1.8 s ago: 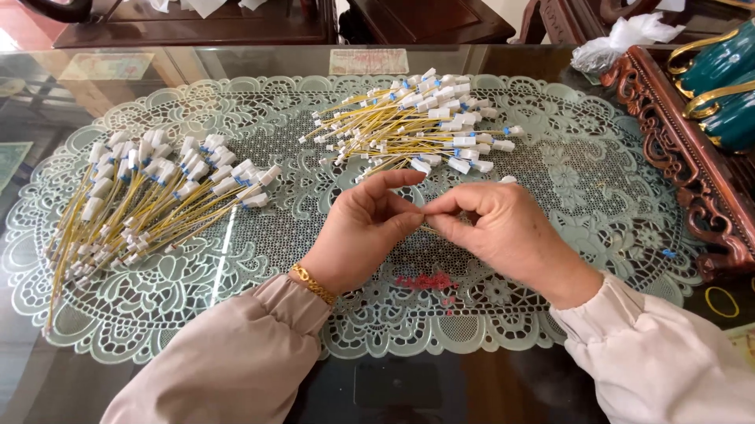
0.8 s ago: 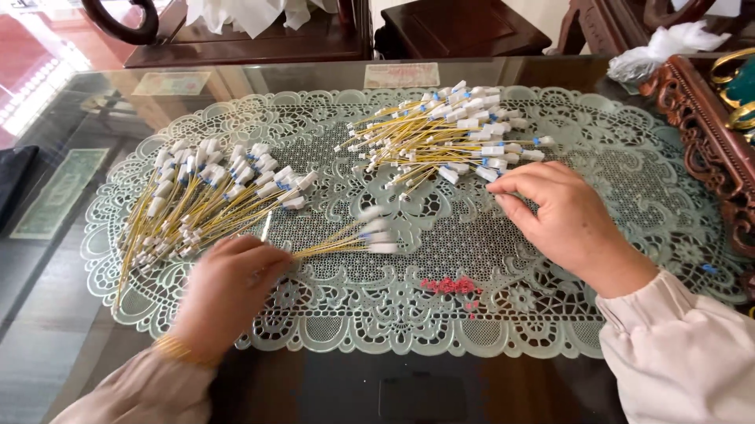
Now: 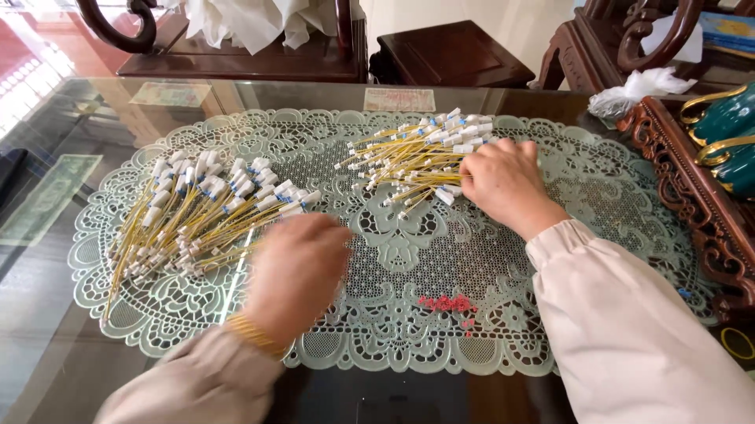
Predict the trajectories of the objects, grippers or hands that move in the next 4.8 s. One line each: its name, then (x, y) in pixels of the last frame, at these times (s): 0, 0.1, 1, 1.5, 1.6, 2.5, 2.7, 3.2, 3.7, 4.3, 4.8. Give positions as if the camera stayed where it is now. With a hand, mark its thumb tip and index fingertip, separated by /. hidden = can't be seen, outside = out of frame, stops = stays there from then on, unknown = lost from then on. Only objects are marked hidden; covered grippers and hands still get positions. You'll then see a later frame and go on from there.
yellow wire with white connectors: hidden hidden (466, 229) (476, 233) (478, 231) (476, 242) (477, 243) (479, 247) (479, 248) (461, 235) (470, 237)
left hand: (348, 244)/(352, 234) (395, 254)/(404, 246) (411, 242)/(415, 228) (439, 240)/(440, 236) (439, 236)/(440, 231) (429, 241)/(436, 240) (432, 242)/(435, 240) (434, 245)/(436, 244) (434, 247)/(438, 243) (436, 246)/(442, 239) (442, 247)/(448, 242)
right hand: (461, 181)/(473, 187) (464, 176)/(475, 180) (484, 232)/(479, 225) (495, 231)/(493, 228) (496, 224)/(493, 222) (499, 246)/(498, 223) (482, 301)/(475, 299) (480, 283)/(480, 277) (471, 299)/(472, 295) (467, 243)/(464, 256) (453, 234)/(447, 242)

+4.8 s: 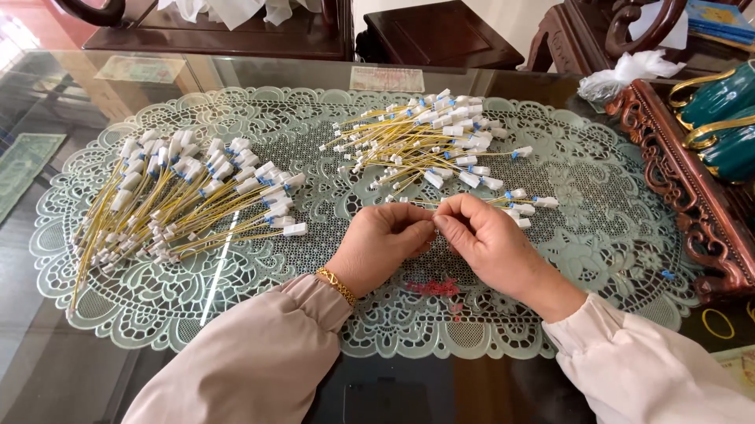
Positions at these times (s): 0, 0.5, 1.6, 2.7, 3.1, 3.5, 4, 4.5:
yellow wire with white connectors: (458, 218) (467, 220) (473, 222) (471, 224) stops

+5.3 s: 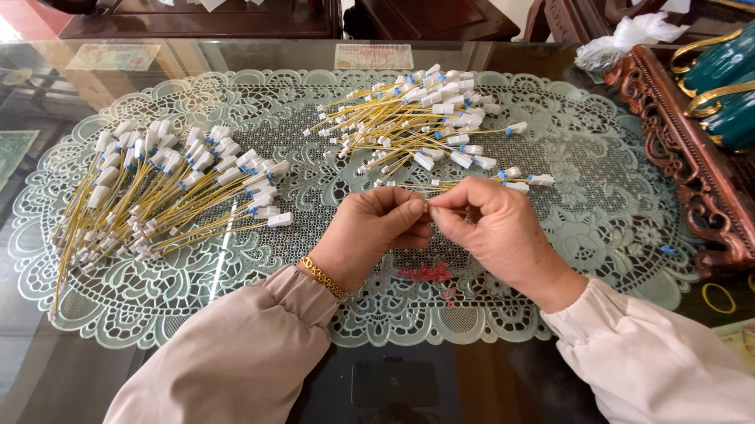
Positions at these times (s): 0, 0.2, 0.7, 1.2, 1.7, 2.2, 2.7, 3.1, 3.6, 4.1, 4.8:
yellow wire with white connectors: (465, 212) (476, 217) (451, 236) stops
yellow wire with white connectors: hidden hidden (445, 194) (441, 193) (441, 198) (458, 208) (436, 199) (435, 200) (433, 202) (446, 200) (445, 201)
left hand: (420, 203)/(427, 211) (422, 207)/(427, 215) (403, 226)/(410, 216) (402, 208)/(405, 194) (411, 208)/(414, 197) (418, 210)/(415, 205) (412, 207)/(420, 201) (425, 202)/(430, 205) (426, 205)/(430, 207) (419, 195)/(424, 199) (423, 203)/(424, 206)
right hand: (437, 211)/(431, 211) (437, 217)/(431, 215) (465, 192)/(463, 184) (446, 192)/(457, 186) (448, 201)/(457, 197) (445, 270)/(443, 267) (444, 211)/(446, 220) (431, 196)/(435, 203) (427, 200)/(433, 200) (431, 195)/(428, 193) (433, 199)/(426, 196)

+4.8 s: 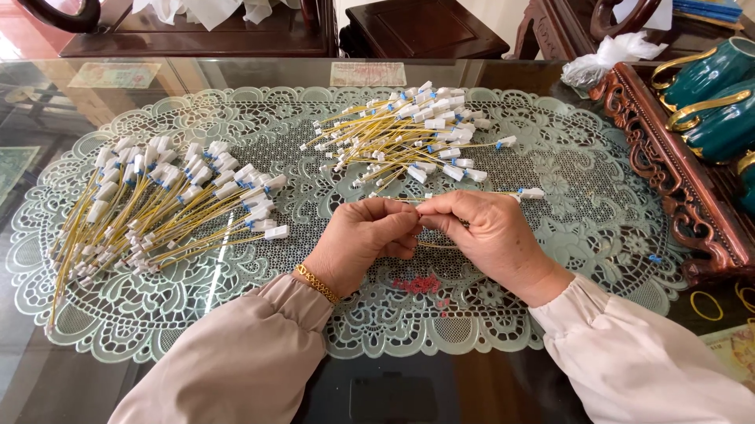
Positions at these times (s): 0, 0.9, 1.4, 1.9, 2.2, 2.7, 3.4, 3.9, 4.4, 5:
yellow wire with white connectors: (439, 213) (447, 214) (449, 218) (452, 215) (459, 223) (464, 232) stops
yellow wire with white connectors: (486, 192) (486, 192) (486, 192) (486, 192) (486, 192) (486, 192) (453, 196) (459, 195) (456, 195) (445, 197)
left hand: (417, 216)/(418, 218) (408, 206)/(411, 213) (412, 207)/(414, 220) (415, 208)/(415, 220) (421, 212)/(420, 219) (408, 231)/(413, 225) (387, 216)/(402, 201) (390, 218)/(403, 204) (395, 219)/(405, 206) (401, 209)/(409, 200)
right hand: (427, 212)/(420, 209) (426, 212)/(423, 209) (426, 217)/(423, 218) (433, 217)/(425, 217) (431, 220)/(426, 223) (478, 193)/(479, 186) (496, 184)/(483, 185) (531, 184)/(510, 184) (522, 194)/(516, 187) (515, 196)/(509, 190)

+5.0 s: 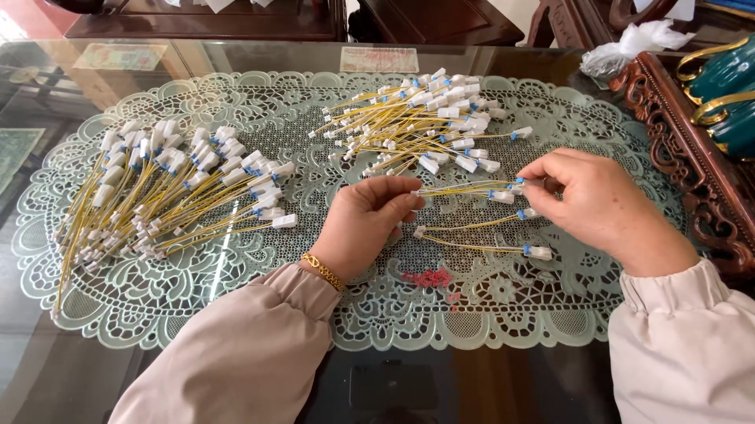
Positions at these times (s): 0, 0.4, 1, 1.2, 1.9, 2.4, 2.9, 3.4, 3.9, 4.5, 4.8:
yellow wire with white connectors: (474, 186) (471, 198) (465, 207) (465, 208) (451, 202) (454, 203) (457, 202) (463, 201) (457, 197) (458, 202) (464, 201)
left hand: (414, 199)/(422, 190) (420, 201)/(422, 208) (422, 206)/(420, 204) (423, 207)/(422, 205) (416, 209)/(425, 203) (424, 202)/(428, 202) (423, 205)/(426, 202) (422, 204)/(424, 202) (416, 194)/(414, 185) (420, 197)/(417, 184) (420, 195)/(417, 178)
right hand: (532, 188)/(526, 182) (527, 204)/(515, 198) (464, 306)/(463, 297) (456, 300)/(462, 294) (432, 200)/(433, 200) (429, 193)/(429, 199) (429, 203)/(425, 199) (427, 201)/(421, 195) (429, 197)/(424, 193) (429, 200)/(424, 199) (432, 203)/(431, 196)

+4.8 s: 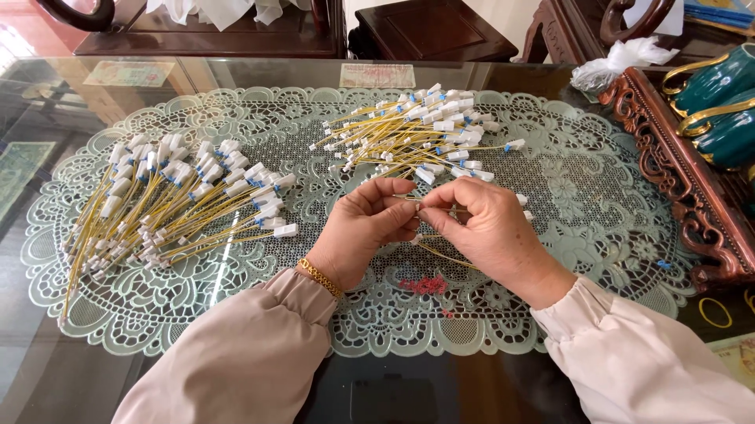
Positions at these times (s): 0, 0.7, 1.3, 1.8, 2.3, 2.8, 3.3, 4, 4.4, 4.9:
yellow wire with white connectors: (455, 211) (457, 219) (461, 215) (460, 234) stops
yellow wire with white connectors: (432, 206) (432, 206) (432, 206) (441, 206) (433, 203) (445, 212) (449, 219) (450, 223) (456, 223) (461, 231)
left hand: (414, 205)/(412, 189) (419, 212)/(415, 194) (424, 217)/(423, 192) (410, 231)/(418, 210) (408, 214)/(410, 200) (412, 210)/(416, 203) (415, 216)/(418, 210) stops
right hand: (426, 212)/(425, 206) (429, 212)/(424, 213) (438, 219)/(432, 220) (455, 209)/(460, 204) (446, 199)/(458, 196) (461, 287)/(459, 277) (449, 325)/(462, 320) (459, 317)/(463, 313) (458, 315)/(465, 317) (467, 293)/(466, 303)

